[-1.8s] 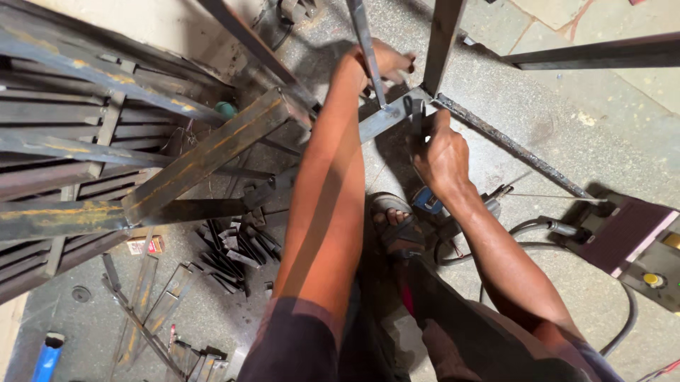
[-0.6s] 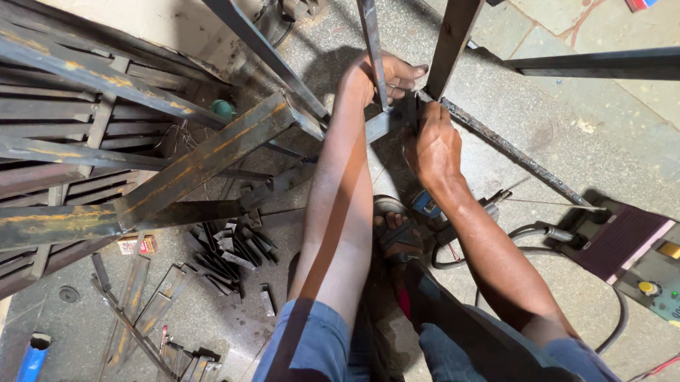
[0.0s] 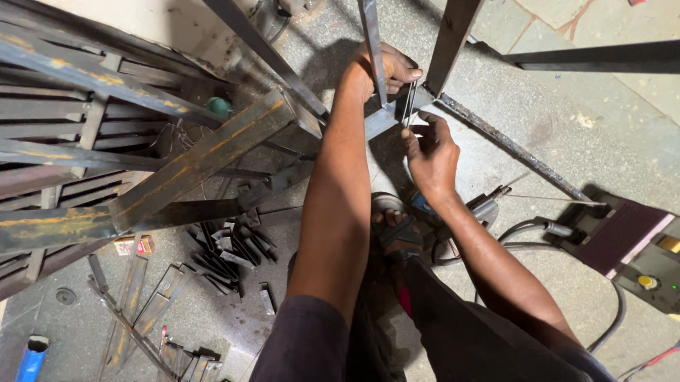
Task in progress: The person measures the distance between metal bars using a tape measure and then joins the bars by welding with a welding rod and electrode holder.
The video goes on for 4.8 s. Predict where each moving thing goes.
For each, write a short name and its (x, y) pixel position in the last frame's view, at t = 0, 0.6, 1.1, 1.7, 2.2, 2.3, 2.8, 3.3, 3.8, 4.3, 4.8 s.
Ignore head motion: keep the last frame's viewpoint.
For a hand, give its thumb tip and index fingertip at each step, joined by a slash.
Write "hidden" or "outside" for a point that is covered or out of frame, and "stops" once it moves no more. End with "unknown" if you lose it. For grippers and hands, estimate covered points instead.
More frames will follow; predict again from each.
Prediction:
blue tape measure: (421, 202) (421, 202) (421, 202) (421, 202) (421, 202) (421, 202) (425, 199) (490, 254) (577, 373) (494, 259) (514, 179)
left hand: (419, 75)/(411, 67) (418, 80)/(415, 73) (417, 83)/(412, 72) (417, 79)/(414, 70) (418, 80)/(415, 72) (418, 80)/(415, 71) (418, 81)/(416, 73) (418, 80)/(412, 67) (416, 79)/(417, 69) (422, 78)/(419, 73) (421, 82)/(413, 84)
right hand: (405, 132)/(421, 114) (405, 125)/(407, 123) (404, 125)/(409, 124) (439, 181)/(446, 178) (436, 189)/(443, 187) (434, 188)/(442, 182) (428, 218)/(444, 187) (513, 259)/(464, 248) outside (510, 287)/(480, 273) (501, 180)/(510, 168)

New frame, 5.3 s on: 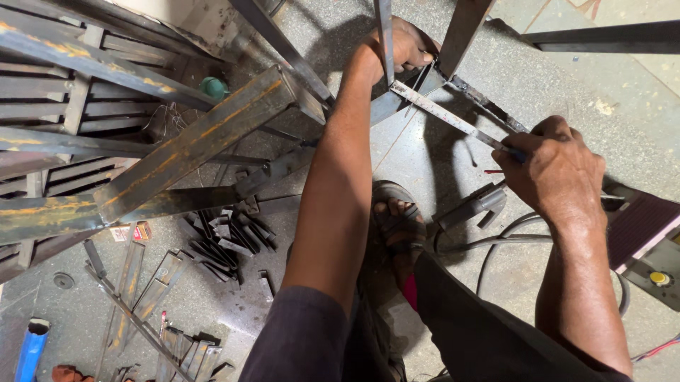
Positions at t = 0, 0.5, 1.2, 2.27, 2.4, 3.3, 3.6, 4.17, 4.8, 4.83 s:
blue tape measure: (518, 154) (520, 151) (517, 151) (486, 160) (455, 157) (409, 148) (418, 154) (582, 366) hidden hidden
right hand: (496, 159)/(508, 143) (497, 157)/(508, 142) (497, 155)/(507, 140) (479, 169)/(478, 143) (439, 163)/(443, 150) (402, 109)/(400, 114) (415, 118)/(413, 127) outside/(547, 369) outside outside

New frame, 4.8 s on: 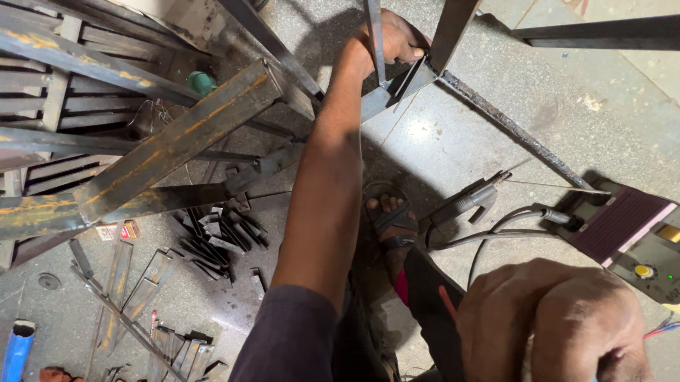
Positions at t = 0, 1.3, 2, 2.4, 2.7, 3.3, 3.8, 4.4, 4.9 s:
blue tape measure: hidden (509, 144) (509, 142) (511, 144) (510, 144) (427, 190) stops
left hand: (418, 58)/(414, 45) (422, 57)/(411, 51) (419, 60)/(411, 53) (420, 59)/(406, 47) (420, 60)/(410, 50) (418, 60)/(409, 59) (420, 55)/(412, 44) (418, 56)/(421, 41) (420, 56)/(410, 47)
right hand: outside (486, 148)/(497, 135) (487, 147)/(497, 133) (488, 148)/(497, 134) (488, 150)/(496, 137) (442, 193)/(454, 176) (461, 203)/(495, 205) (455, 203)/(488, 203) (430, 196)/(465, 184)

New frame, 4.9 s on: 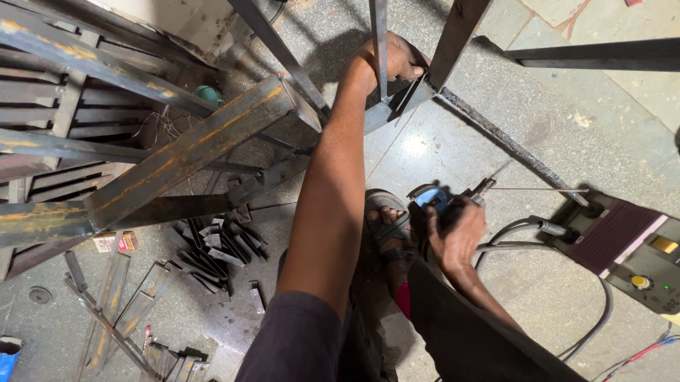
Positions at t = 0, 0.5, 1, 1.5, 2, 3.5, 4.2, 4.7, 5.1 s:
blue tape measure: (430, 198) (424, 195) (452, 194) (556, 370) outside (506, 170) (381, 217) (384, 207) (379, 207)
left hand: (420, 73)/(411, 64) (417, 68)/(419, 61) (416, 68)/(416, 69) (418, 70)/(425, 59) (418, 72)/(414, 66) (413, 78)/(408, 69) (415, 78)/(409, 75) (409, 79)/(410, 70) (413, 80)/(422, 67)
right hand: (430, 207)/(464, 195) (425, 205)/(436, 183) (442, 205)/(434, 176) (630, 367)/(527, 369) (596, 378)/outside (490, 173)/(497, 160) (377, 201)/(378, 194) (383, 182)/(381, 180) (379, 183)/(377, 180)

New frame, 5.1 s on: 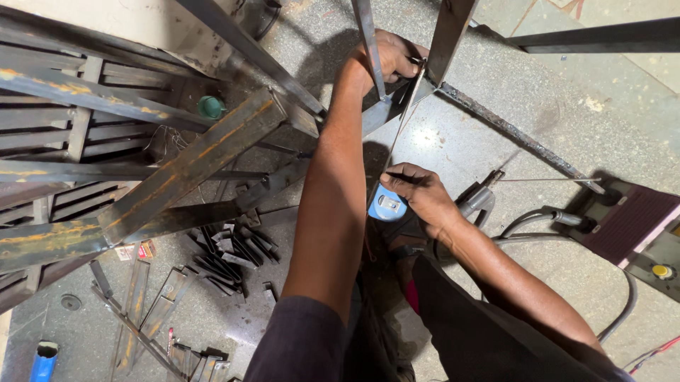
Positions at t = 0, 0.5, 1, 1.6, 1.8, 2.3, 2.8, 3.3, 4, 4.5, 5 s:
left hand: (414, 72)/(423, 57) (415, 73)/(414, 67) (414, 72)/(416, 65) (414, 76)/(416, 68) (417, 77)/(420, 70) (413, 76)/(415, 71) (414, 77)/(423, 64) (414, 77)/(424, 64) (414, 78)/(419, 68) (414, 78)/(417, 73) (413, 80)/(422, 68)

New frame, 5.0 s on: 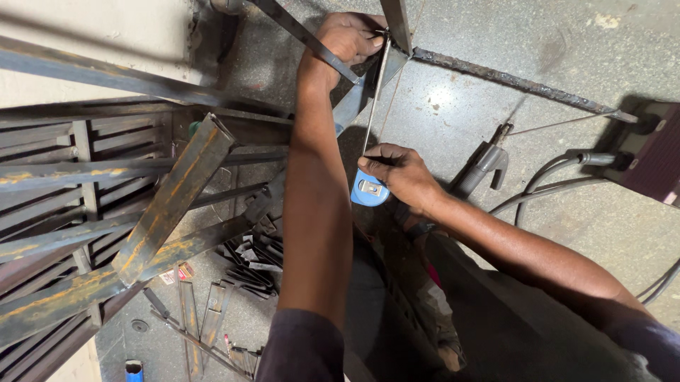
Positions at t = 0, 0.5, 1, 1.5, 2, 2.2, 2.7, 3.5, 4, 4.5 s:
left hand: (379, 41)/(387, 24) (380, 45)/(389, 27) (382, 45)/(394, 29) (382, 46)/(390, 31) (378, 46)/(387, 38) (380, 48)/(388, 42) (379, 49)/(390, 38) (378, 48)/(389, 30) (376, 44)/(387, 25) (377, 43)/(385, 25)

